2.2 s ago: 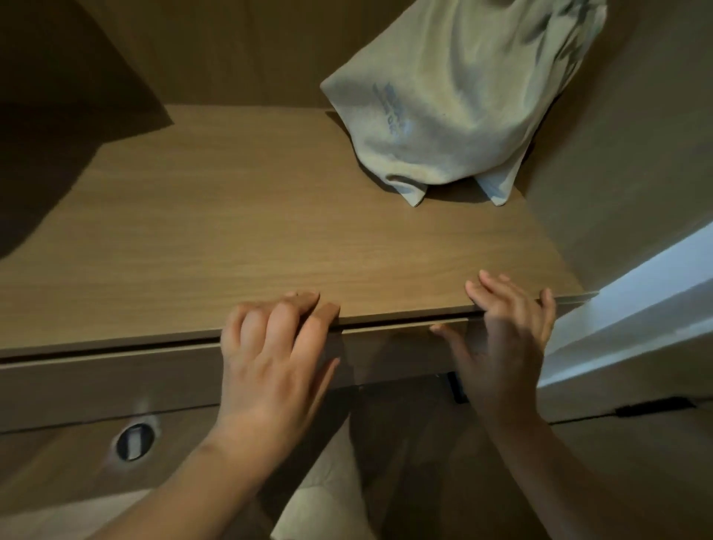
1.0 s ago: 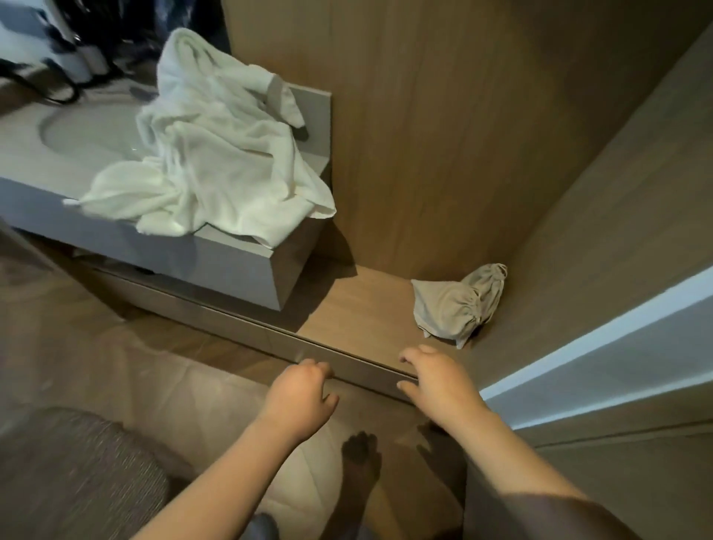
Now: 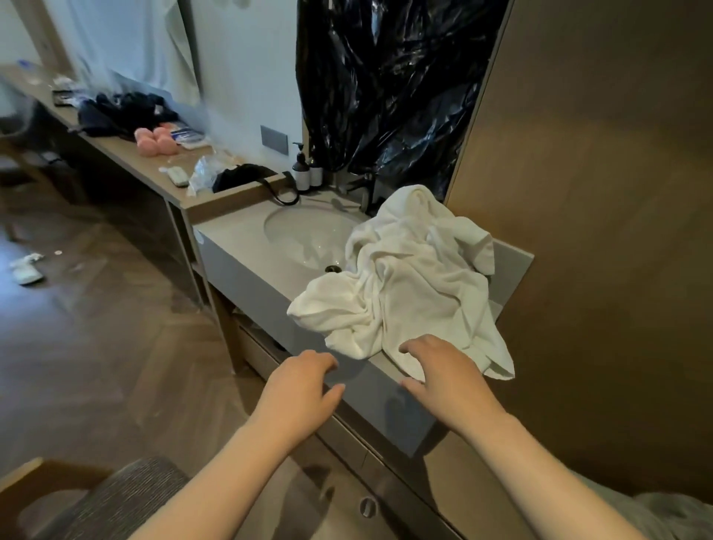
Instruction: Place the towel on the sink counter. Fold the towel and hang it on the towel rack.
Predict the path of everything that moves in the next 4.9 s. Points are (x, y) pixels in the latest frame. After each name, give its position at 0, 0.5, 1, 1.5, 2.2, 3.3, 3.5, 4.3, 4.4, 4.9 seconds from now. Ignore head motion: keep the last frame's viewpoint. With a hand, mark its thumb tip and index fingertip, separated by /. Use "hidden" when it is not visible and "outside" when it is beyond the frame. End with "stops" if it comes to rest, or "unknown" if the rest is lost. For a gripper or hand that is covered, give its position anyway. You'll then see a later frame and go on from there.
white hand towel: (421, 232) (421, 232) (421, 232) (421, 232) (432, 236) (497, 178) (487, 158) (447, 172) (443, 181) (462, 189)
left hand: (348, 377)/(343, 354) (352, 264)/(347, 253) (372, 215)/(375, 209) (396, 223)/(402, 219) (406, 206)/(408, 206) (433, 136)/(424, 141) (440, 64)/(433, 72) (468, 47)/(466, 56) (464, 61)/(462, 69) (417, 132)/(409, 137)
right hand: (394, 374)/(395, 341) (391, 273)/(388, 254) (406, 227)/(417, 214) (430, 248)/(444, 240) (458, 214)/(453, 227) (564, 8)/(545, 29) outside/(573, 17) (457, 78)/(458, 74) (455, 91)/(453, 103) (529, 65)/(518, 73)

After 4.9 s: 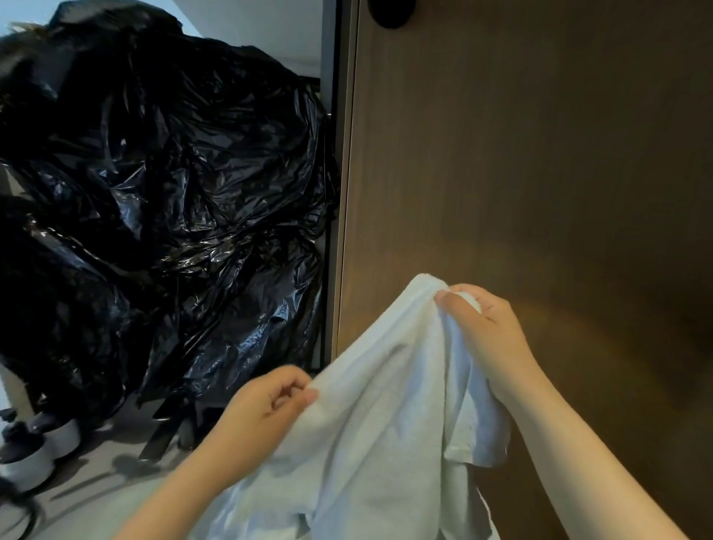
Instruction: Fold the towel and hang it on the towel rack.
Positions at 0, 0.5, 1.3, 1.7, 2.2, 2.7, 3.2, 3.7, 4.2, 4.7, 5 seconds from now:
white hand towel: (384, 418) (372, 453) (364, 477) (367, 507) (367, 535) outside outside outside outside outside outside
left hand: (314, 392)/(309, 408) (345, 375)/(339, 387) (313, 409)/(311, 429) (317, 449)/(329, 458) (332, 478)/(339, 493) (330, 478)/(345, 480) (328, 479)/(347, 481) (334, 485)/(353, 483) (340, 496)/(352, 481) (347, 492)/(355, 476) (337, 477)/(348, 466)
right hand: (437, 290)/(433, 303) (401, 394)/(400, 365) (430, 390)/(419, 375) (412, 450)/(426, 432) (410, 505)/(408, 489) (386, 505)/(379, 482) (379, 472)/(380, 478) (361, 461)/(360, 471) (364, 457)/(360, 463) (355, 467)/(352, 471) (355, 459)/(359, 466)

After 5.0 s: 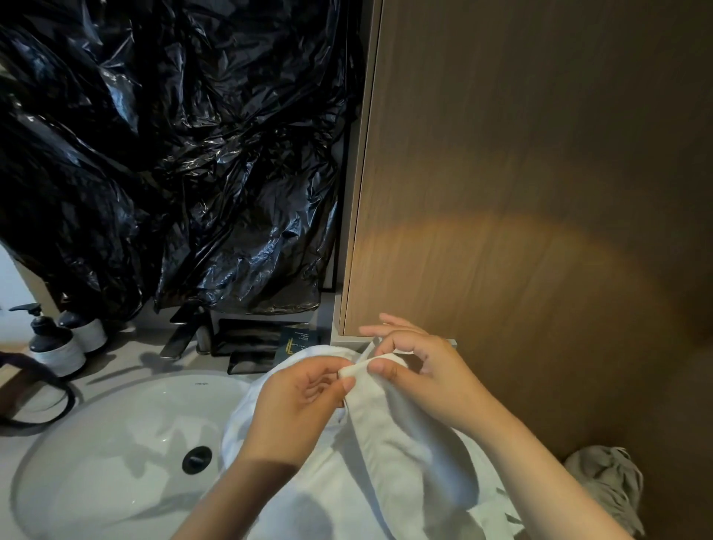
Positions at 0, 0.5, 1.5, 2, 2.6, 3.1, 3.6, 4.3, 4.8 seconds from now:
white hand towel: (373, 445) (354, 373) (332, 356) (337, 317) (367, 276) (369, 332) (363, 356) (384, 361) (412, 342)
left hand: (349, 379)/(360, 370) (307, 232)/(329, 227) (248, 202)/(266, 195) (212, 184)/(225, 178) (190, 105)/(206, 98) (240, 165)/(248, 157) (350, 231)/(353, 229) (365, 308)/(368, 302) (368, 326)/(361, 345)
right hand: (367, 365)/(370, 372) (386, 292)/(398, 323) (435, 342)/(440, 362) (486, 248)/(483, 266) (561, 112)/(550, 92) (528, 211)/(523, 214) (408, 262)/(397, 240) (393, 265)/(389, 281) (459, 214)/(453, 234)

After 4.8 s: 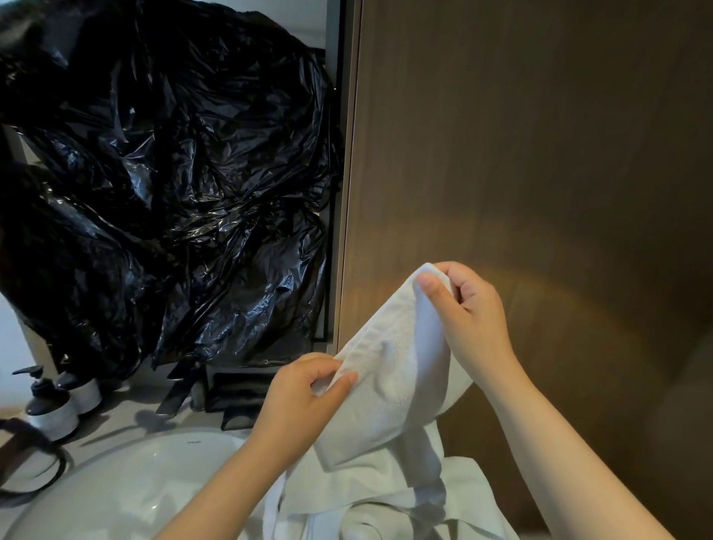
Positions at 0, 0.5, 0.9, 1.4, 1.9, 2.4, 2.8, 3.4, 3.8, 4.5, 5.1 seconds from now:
white hand towel: (390, 384) (390, 371) (405, 330) (383, 354) (378, 385) (378, 415) (367, 446) (379, 441) (386, 438) (405, 413) (425, 387)
left hand: (353, 372)/(347, 390) (303, 338)/(276, 365) (273, 233)/(272, 254) (285, 246)/(275, 259) (294, 291)/(278, 308) (322, 323)/(321, 324) (361, 348)/(363, 343) (362, 358)/(357, 368) (359, 364)/(356, 363) (343, 370)/(351, 374) (319, 367)/(309, 389)
right hand: (421, 273)/(418, 290) (449, 218)/(451, 243) (499, 161)/(488, 172) (505, 215)/(499, 241) (501, 271)/(497, 272) (467, 319)/(470, 303) (375, 356)/(368, 363) (380, 334)/(372, 345) (388, 329)/(379, 342) (429, 278)/(420, 287) (482, 237)/(471, 247)

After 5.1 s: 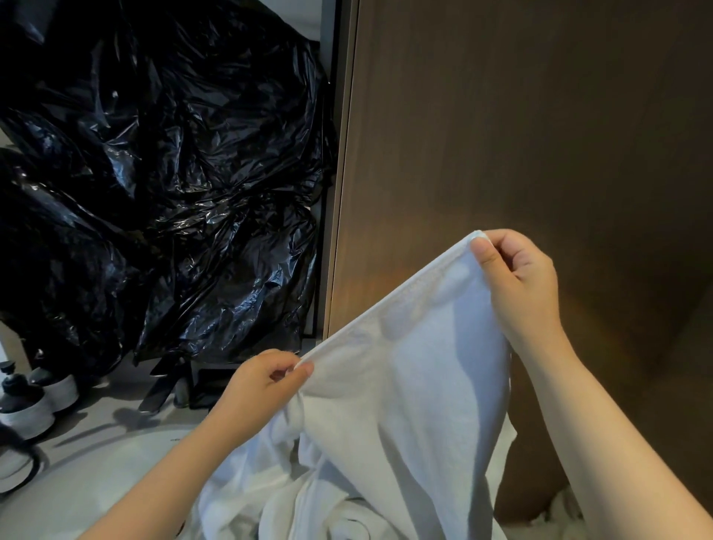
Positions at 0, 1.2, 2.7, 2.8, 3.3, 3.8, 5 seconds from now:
white hand towel: (418, 384) (373, 451) (377, 438) (379, 437) (399, 408) (371, 343) (360, 342)
left hand: (309, 364)/(299, 386) (253, 498)/(270, 461) (230, 451)/(231, 457) (226, 442)/(225, 454) (251, 416)/(245, 403) (231, 289)/(243, 302) (209, 209)/(211, 226)
right hand: (477, 235)/(466, 245) (443, 324)/(437, 338) (460, 315)/(454, 328) (463, 313)/(457, 325) (471, 250)/(463, 253) (509, 195)/(500, 202) (535, 210)/(520, 221)

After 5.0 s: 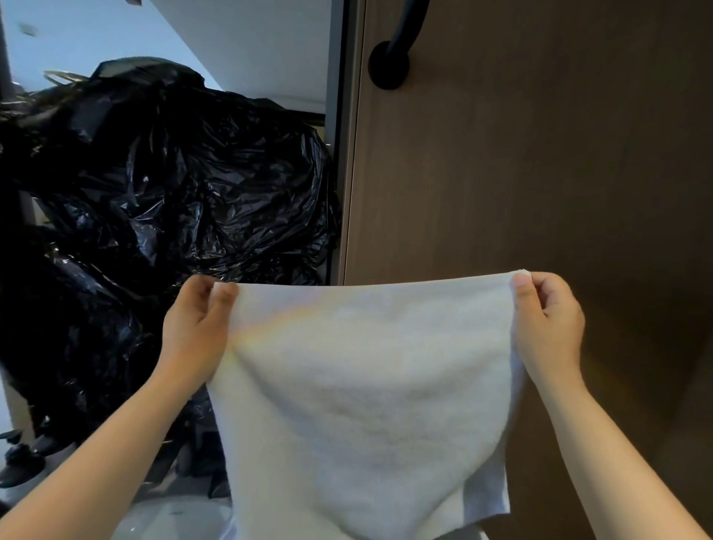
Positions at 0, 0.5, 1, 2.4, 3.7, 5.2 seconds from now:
white hand towel: (368, 406) (364, 421) (378, 424) (372, 473) (380, 422) (359, 411)
left hand: (227, 282)/(228, 298) (233, 291)/(233, 300) (241, 278)/(246, 290) (359, 346)/(371, 348) (367, 316)/(384, 301) (301, 300)/(319, 286)
right hand: (524, 275)/(512, 283) (504, 303)/(503, 308) (518, 296)/(512, 316) (379, 365)/(377, 354) (390, 295)/(413, 320) (420, 301)/(439, 301)

